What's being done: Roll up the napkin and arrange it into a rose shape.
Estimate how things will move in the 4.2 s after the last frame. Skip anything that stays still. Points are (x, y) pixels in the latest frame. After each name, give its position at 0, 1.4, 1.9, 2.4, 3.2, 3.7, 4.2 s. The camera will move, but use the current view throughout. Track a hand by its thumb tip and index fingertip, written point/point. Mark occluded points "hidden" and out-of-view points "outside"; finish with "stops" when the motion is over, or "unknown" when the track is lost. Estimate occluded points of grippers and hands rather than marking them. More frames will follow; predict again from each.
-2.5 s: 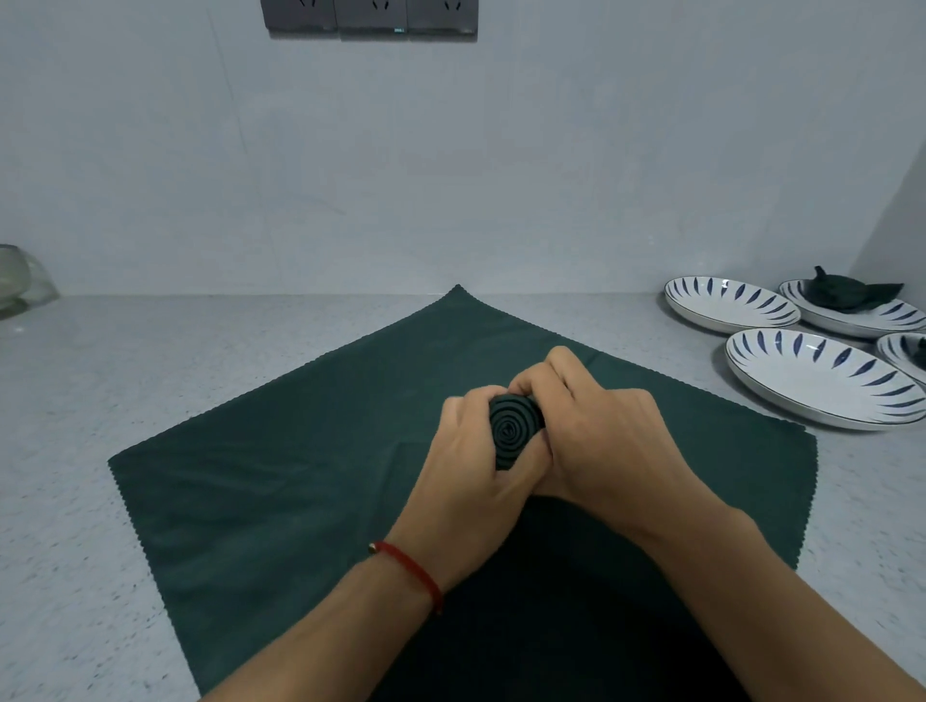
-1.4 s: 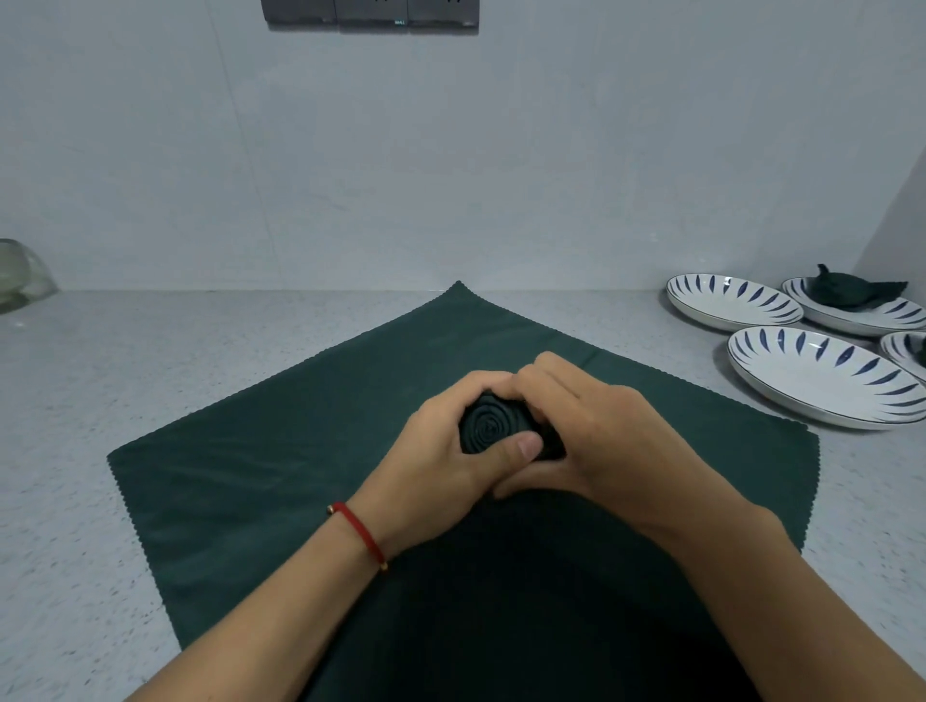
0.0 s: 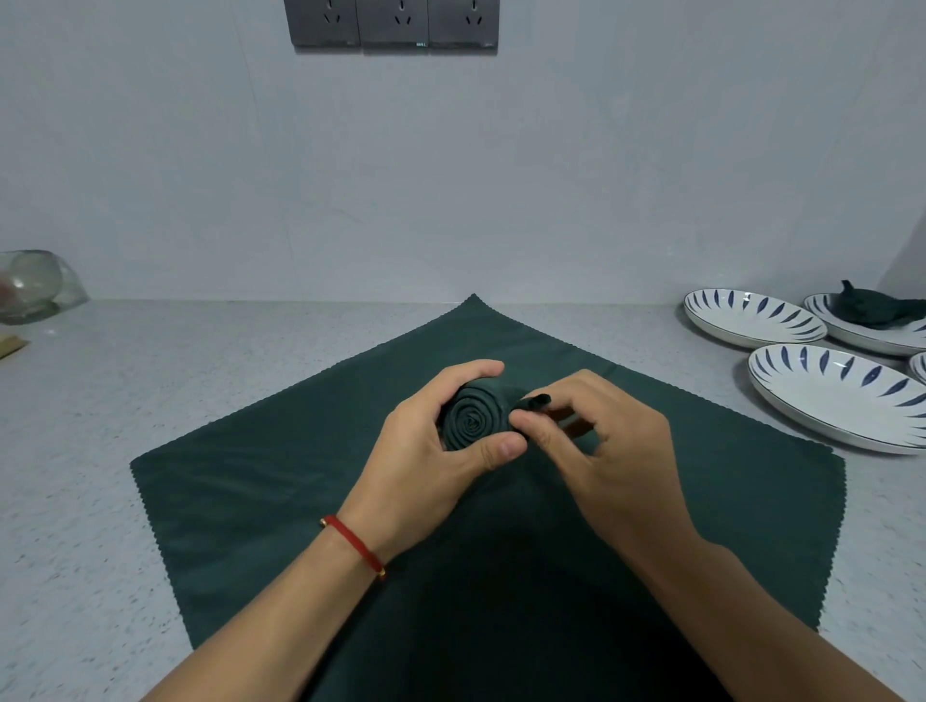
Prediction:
dark green napkin rose: (477, 414) (504, 460) (485, 470) (473, 440) (470, 436) stops
left hand: (523, 444)/(504, 371) (494, 427)/(495, 426) (477, 428)/(484, 432) (511, 469)/(482, 398) (506, 460)/(467, 409) (491, 454)/(447, 409) (479, 456)/(437, 419)
right hand: (517, 411)/(528, 413) (508, 422)/(522, 426) (494, 439)/(494, 432) (513, 428)/(509, 433) (504, 420)/(510, 434) (495, 414)/(496, 431) (501, 404)/(517, 402)

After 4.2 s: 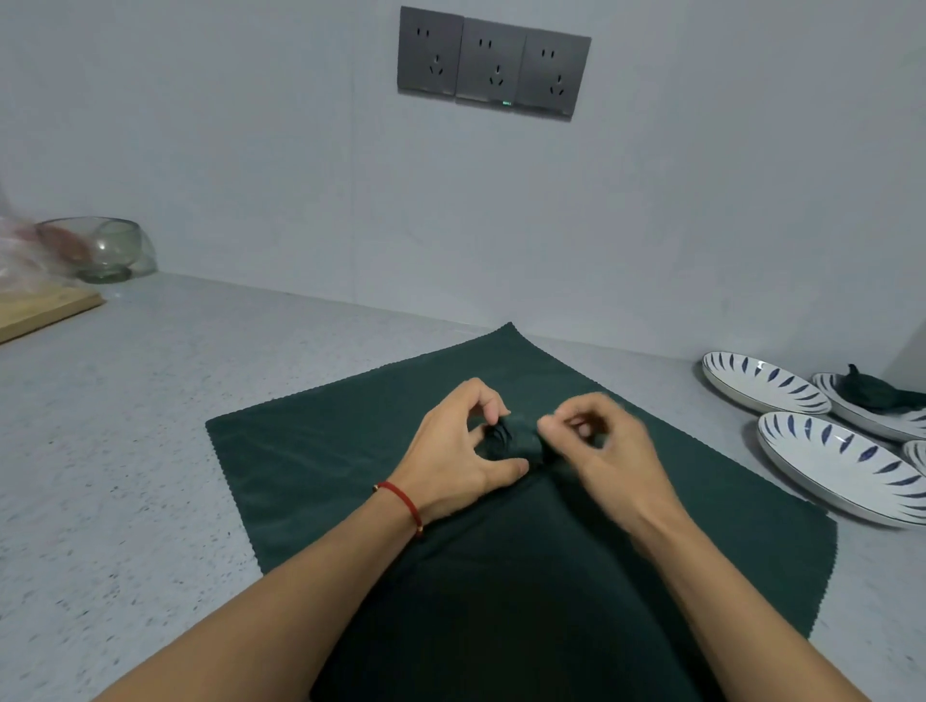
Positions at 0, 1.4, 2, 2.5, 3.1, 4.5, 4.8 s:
dark green napkin rose: (512, 441) (554, 472) (549, 470) (550, 445) (553, 475) (565, 491) (592, 484)
left hand: (520, 464)/(490, 426) (511, 426)/(523, 432) (554, 432)/(570, 442) (501, 404)/(516, 405) (537, 424)/(526, 439) (501, 474)/(522, 447) (552, 438)/(544, 479)
right hand: (546, 422)/(558, 422) (571, 414)/(576, 432) (566, 422)/(572, 432) (590, 418)/(585, 411) (562, 425)/(574, 443) (554, 521)/(555, 466) (597, 430)/(589, 465)

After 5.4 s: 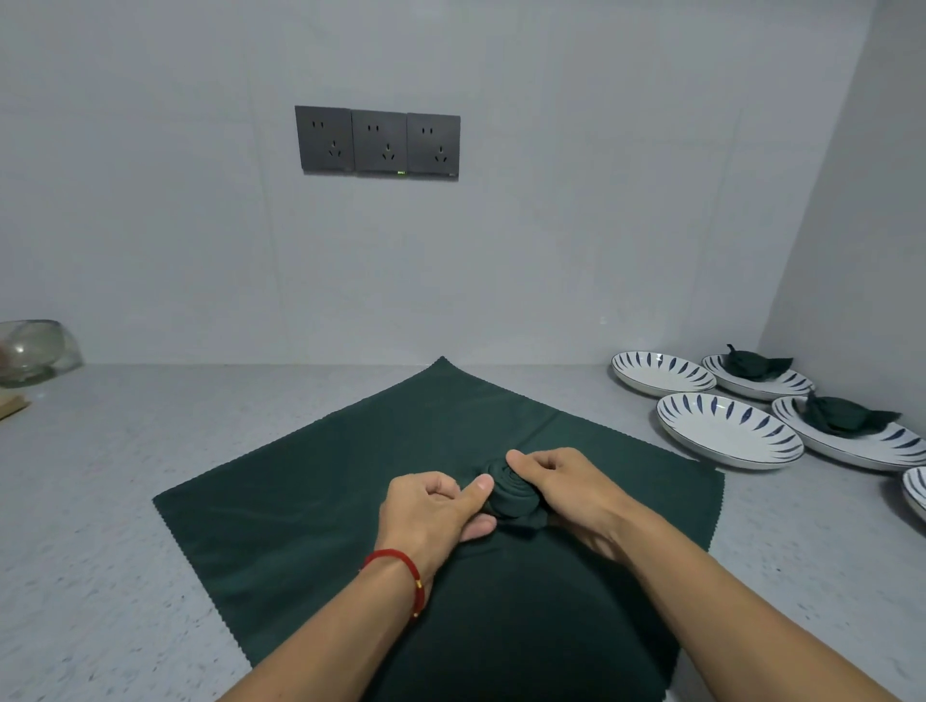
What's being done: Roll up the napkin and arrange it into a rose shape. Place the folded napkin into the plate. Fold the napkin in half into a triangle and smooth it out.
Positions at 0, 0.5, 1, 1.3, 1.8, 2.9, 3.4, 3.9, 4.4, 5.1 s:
dark green napkin rose: (511, 494) (501, 495) (491, 517) (488, 518) (500, 512) (837, 484) outside stops
left hand: (496, 484)/(472, 508) (465, 490)/(459, 498) (447, 506)/(451, 519) (446, 463)/(444, 491) (483, 499)/(458, 505) (813, 457)/(809, 459) outside outside (836, 450)/(862, 451) (457, 649)/(478, 633)
right hand: (506, 452)/(498, 488) (489, 454)/(508, 459) (478, 490)/(494, 481) (478, 498)/(493, 484) (530, 479)/(550, 506) (896, 473)/(903, 493) outside outside (875, 465)/(864, 483) outside

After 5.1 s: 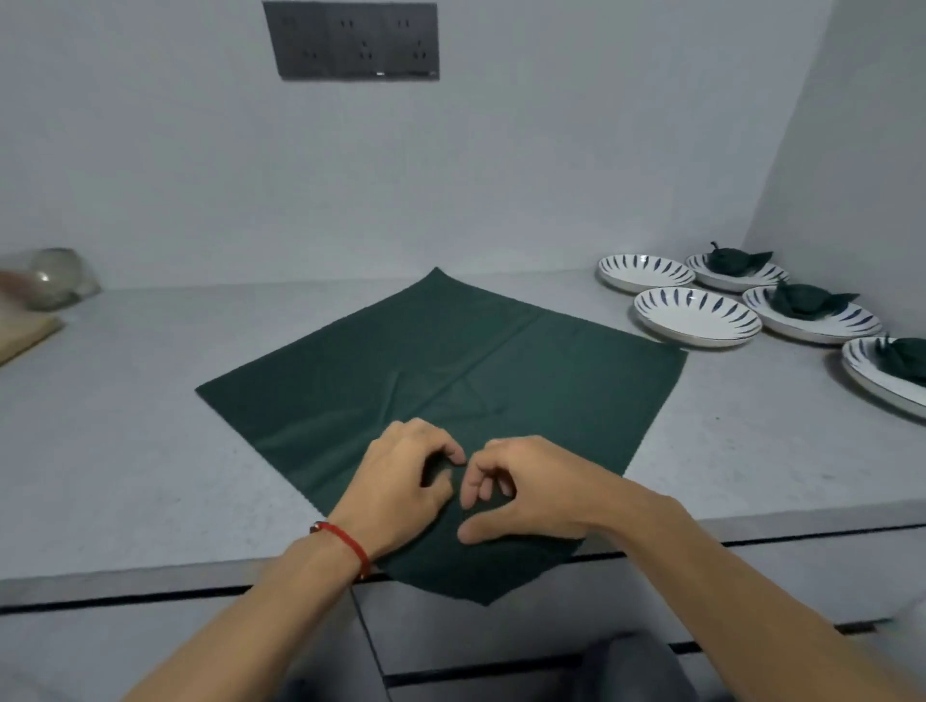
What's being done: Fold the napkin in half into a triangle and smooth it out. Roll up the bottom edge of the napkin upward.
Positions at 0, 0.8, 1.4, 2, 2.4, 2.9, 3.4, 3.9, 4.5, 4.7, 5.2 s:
dark green cloth napkin: (456, 398) (456, 403) (467, 410) (452, 403) (456, 407) (461, 398) (456, 400) (460, 396) (461, 389) (457, 375) (453, 359)
left hand: (447, 476)/(463, 464) (428, 473)/(440, 484) (408, 418)/(436, 418) (401, 290)/(396, 304) (405, 294)/(396, 296) (428, 319)/(421, 304) (424, 321)/(421, 303) (425, 320)/(422, 303) (425, 320)/(422, 304) (419, 297)/(416, 286) (436, 356)/(436, 329)
right hand: (459, 536)/(468, 505) (449, 492)/(468, 506) (460, 390)/(471, 421) (457, 298)/(474, 312) (465, 289)/(479, 281) (453, 316)/(468, 315) (454, 309)/(464, 312) (457, 315)/(469, 312) (460, 301)/(467, 303) (456, 316)/(456, 312) (445, 362)/(445, 335)

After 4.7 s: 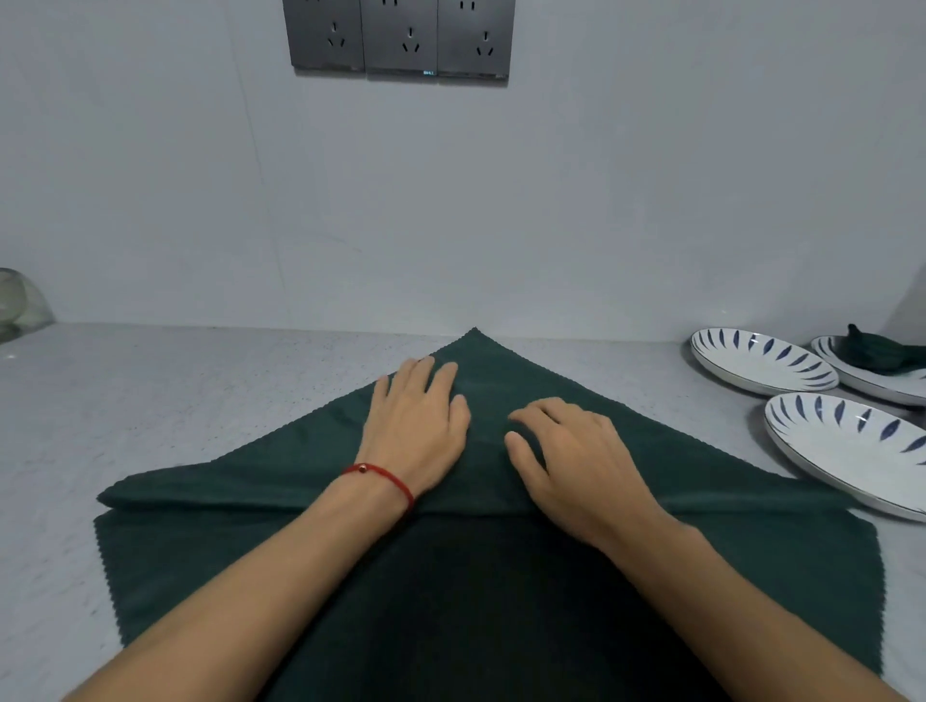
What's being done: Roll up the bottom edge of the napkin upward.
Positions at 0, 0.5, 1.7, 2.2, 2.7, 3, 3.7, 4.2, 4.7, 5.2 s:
left hand: (459, 393)/(453, 367) (477, 489)/(479, 438) (502, 518)/(508, 516) (490, 499)/(493, 498) (503, 506)/(503, 514) (489, 491)/(489, 502) (495, 487)/(490, 488) (493, 483)/(491, 487) (486, 475)/(488, 480) (481, 473)/(488, 483)
right hand: (514, 432)/(511, 417) (493, 515)/(492, 456) (518, 513)/(516, 517) (524, 502)/(527, 505) (508, 497)/(522, 506) (505, 489)/(525, 503) (507, 480)/(519, 499) (503, 473)/(521, 500) (505, 473)/(517, 495) (509, 478)/(511, 488)

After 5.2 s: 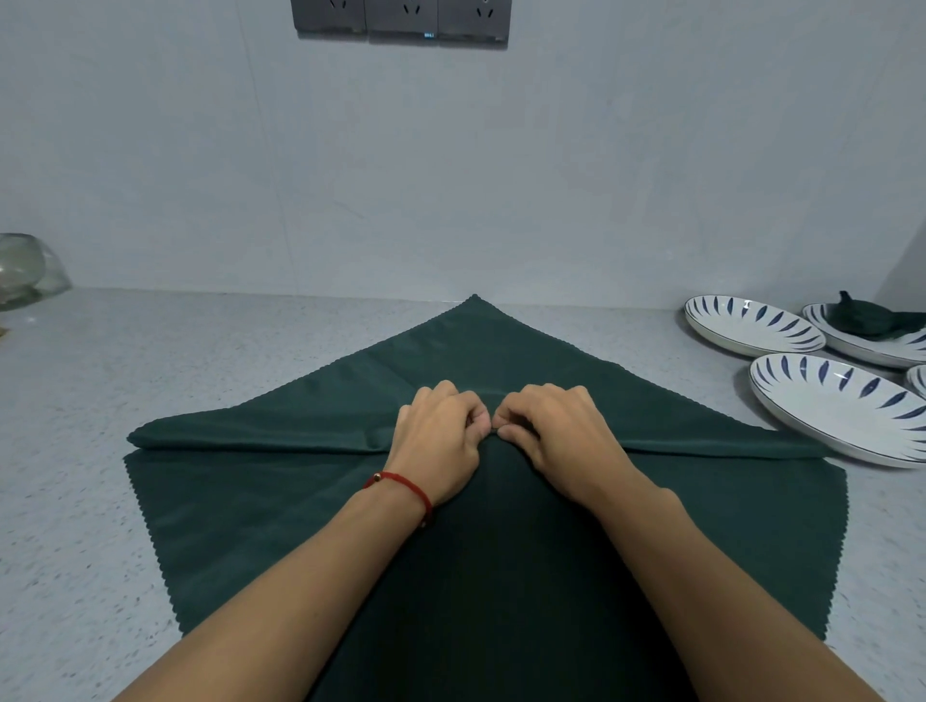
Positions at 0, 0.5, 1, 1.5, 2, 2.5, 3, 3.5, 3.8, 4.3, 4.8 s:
left hand: (477, 419)/(483, 427) (477, 416)/(481, 427) (491, 409)/(488, 411) (485, 408)/(479, 410) (467, 441)/(472, 429) (476, 401)/(480, 409) (474, 405)/(481, 415) (475, 398)/(480, 407) (487, 395)/(481, 399) (478, 389)/(476, 389) (475, 381)/(473, 391)
right hand: (502, 422)/(504, 431) (505, 421)/(503, 428) (508, 415)/(510, 429) (510, 408)/(510, 424) (510, 410)/(511, 425) (509, 412)/(511, 423) (505, 410)/(507, 420) (506, 401)/(508, 410) (502, 398)/(505, 410) (502, 394)/(503, 404) (501, 389)/(505, 403)

